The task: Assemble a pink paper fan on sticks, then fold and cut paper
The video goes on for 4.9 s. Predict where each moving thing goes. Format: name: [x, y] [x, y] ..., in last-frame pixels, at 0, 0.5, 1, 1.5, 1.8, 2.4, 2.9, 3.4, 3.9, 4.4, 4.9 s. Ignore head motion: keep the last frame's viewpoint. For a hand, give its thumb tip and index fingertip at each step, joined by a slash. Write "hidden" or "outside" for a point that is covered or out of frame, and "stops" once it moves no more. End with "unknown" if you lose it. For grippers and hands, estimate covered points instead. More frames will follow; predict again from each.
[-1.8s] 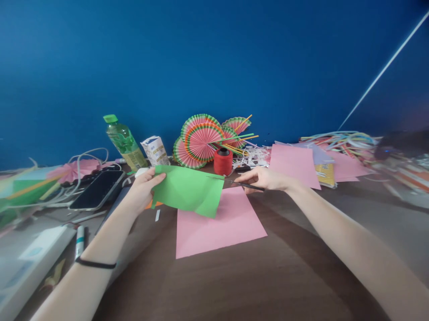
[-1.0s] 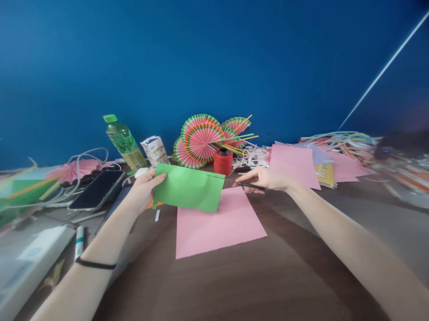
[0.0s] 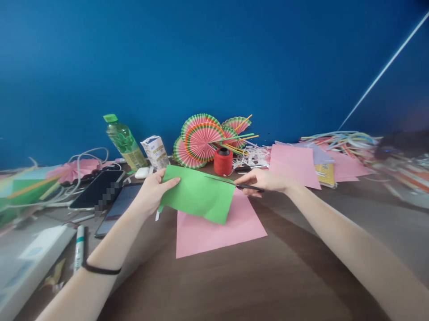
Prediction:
green paper sheet: [198, 193] [200, 195] [200, 195] [201, 195] [201, 195] [203, 200] [204, 201] [210, 203] stops
left hand: [183, 180]/[180, 173] [186, 181]/[183, 175] [186, 181]/[184, 175] [186, 181]/[184, 174] [187, 181]/[185, 174] [189, 183]/[187, 178] [191, 185]/[187, 180] [197, 188]/[195, 183] stops

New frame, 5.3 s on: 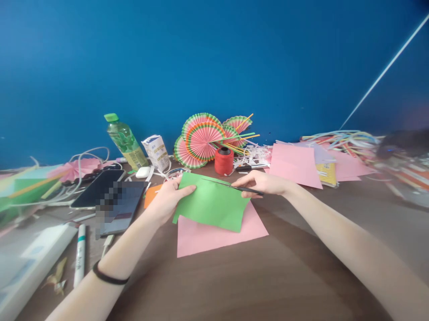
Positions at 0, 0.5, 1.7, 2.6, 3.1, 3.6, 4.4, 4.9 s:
green paper sheet: [212, 202] [214, 205] [221, 215] [223, 219] [223, 219] [223, 218] [210, 211] [209, 212]
black-handled scissors: [235, 187] [235, 187] [233, 191] [231, 192] [231, 193] [231, 193] [246, 190] [250, 189]
left hand: [200, 188]/[197, 182] [200, 188]/[197, 184] [210, 192]/[211, 194] [212, 195]/[215, 195] [212, 194]/[214, 196] [212, 194]/[214, 196] [199, 193]/[199, 194] [191, 190]/[193, 189]
right hand: [239, 197]/[227, 190] [240, 198]/[227, 190] [236, 203]/[222, 193] [235, 204]/[222, 194] [234, 205]/[221, 193] [234, 206]/[221, 194] [245, 196]/[234, 194] [245, 189]/[234, 190]

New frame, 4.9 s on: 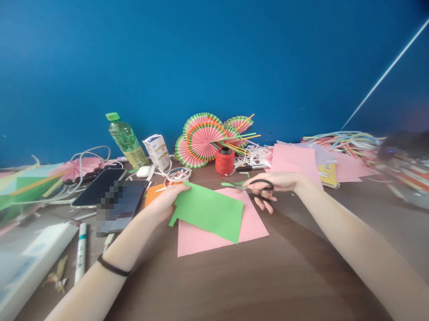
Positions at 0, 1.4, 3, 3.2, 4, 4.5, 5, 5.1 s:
green paper sheet: [209, 211] [213, 212] [217, 203] [213, 210] [183, 155] [186, 158] [183, 169] [183, 170]
black-handled scissors: [251, 189] [239, 183] [231, 176] [233, 175] [229, 191] [220, 203] stops
left hand: [192, 189]/[193, 188] [197, 190]/[201, 188] [199, 185]/[202, 182] [198, 190]/[199, 191] [167, 167]/[163, 164] [174, 170]/[172, 163] [177, 171]/[175, 164] [177, 171]/[175, 165]
right hand: [246, 189]/[235, 190] [243, 169]/[222, 188] [230, 182]/[222, 181] [229, 181]/[223, 180] [224, 201]/[221, 198] [218, 213]/[214, 211] stops

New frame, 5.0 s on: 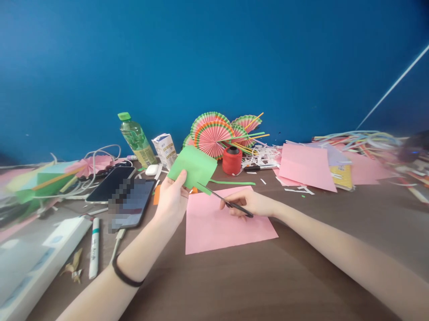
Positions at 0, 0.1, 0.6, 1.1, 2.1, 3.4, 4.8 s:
black-handled scissors: [228, 202] [227, 202] [228, 203] [228, 204] [228, 203] [229, 202] [231, 191]
left hand: [187, 169]/[186, 163] [188, 169]/[185, 163] [188, 169]/[185, 164] [187, 170]/[185, 164] [187, 171]/[184, 163] [188, 172]/[186, 167] [200, 178]/[198, 172]
right hand: [228, 214]/[222, 211] [228, 213]/[223, 211] [228, 214]/[222, 211] [229, 213]/[223, 211] [228, 213]/[224, 211] [229, 213]/[225, 212] [230, 202]/[227, 198]

